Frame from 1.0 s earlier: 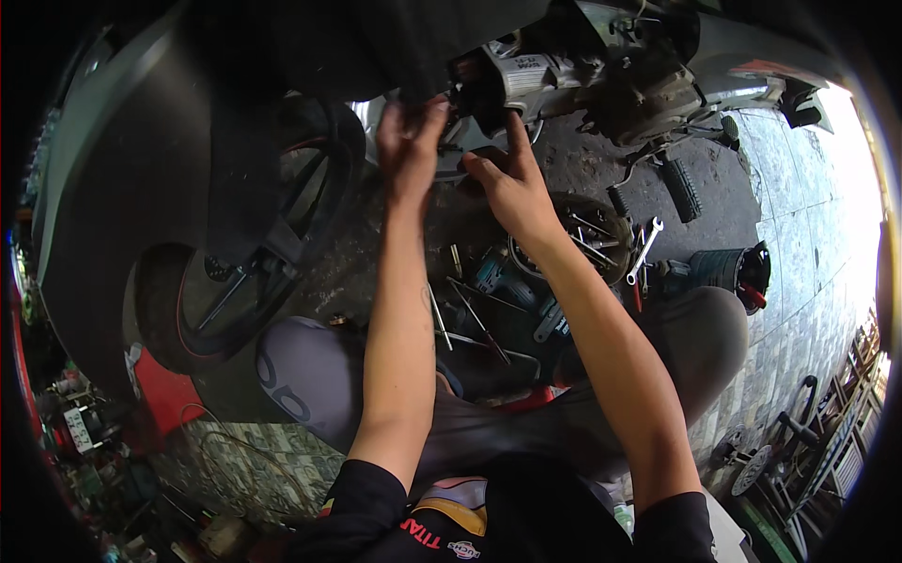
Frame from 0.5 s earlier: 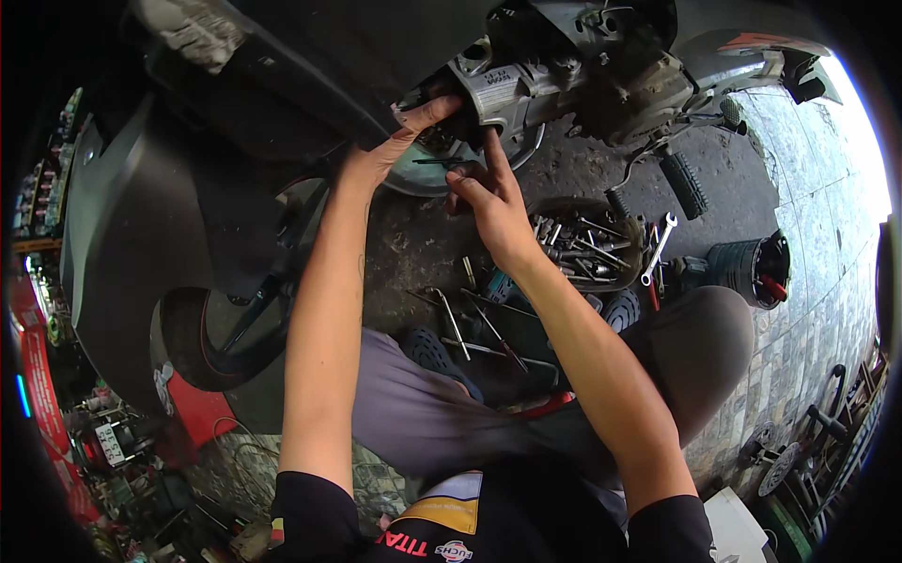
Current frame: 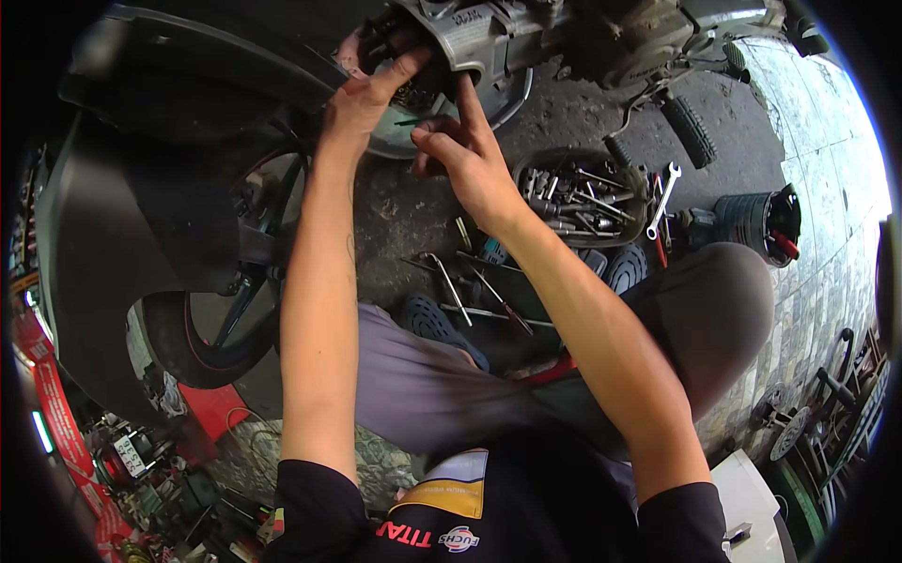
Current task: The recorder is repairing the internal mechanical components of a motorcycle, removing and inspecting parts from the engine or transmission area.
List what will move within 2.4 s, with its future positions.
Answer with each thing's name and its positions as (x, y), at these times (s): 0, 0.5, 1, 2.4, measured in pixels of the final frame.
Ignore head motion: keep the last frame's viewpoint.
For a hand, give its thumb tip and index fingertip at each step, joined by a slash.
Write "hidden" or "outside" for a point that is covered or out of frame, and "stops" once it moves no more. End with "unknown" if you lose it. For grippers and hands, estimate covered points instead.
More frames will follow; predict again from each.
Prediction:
silver metal cylinder head: (441, 45) (426, 50) (429, 53) (389, 65)
left hand: (425, 58)/(395, 15) (402, 68)/(380, 26) (395, 64)/(371, 26) (339, 101)/(339, 83)
right hand: (417, 139)/(464, 77) (401, 145)/(452, 79) (494, 76)/(480, 98) (384, 60)/(391, 96)

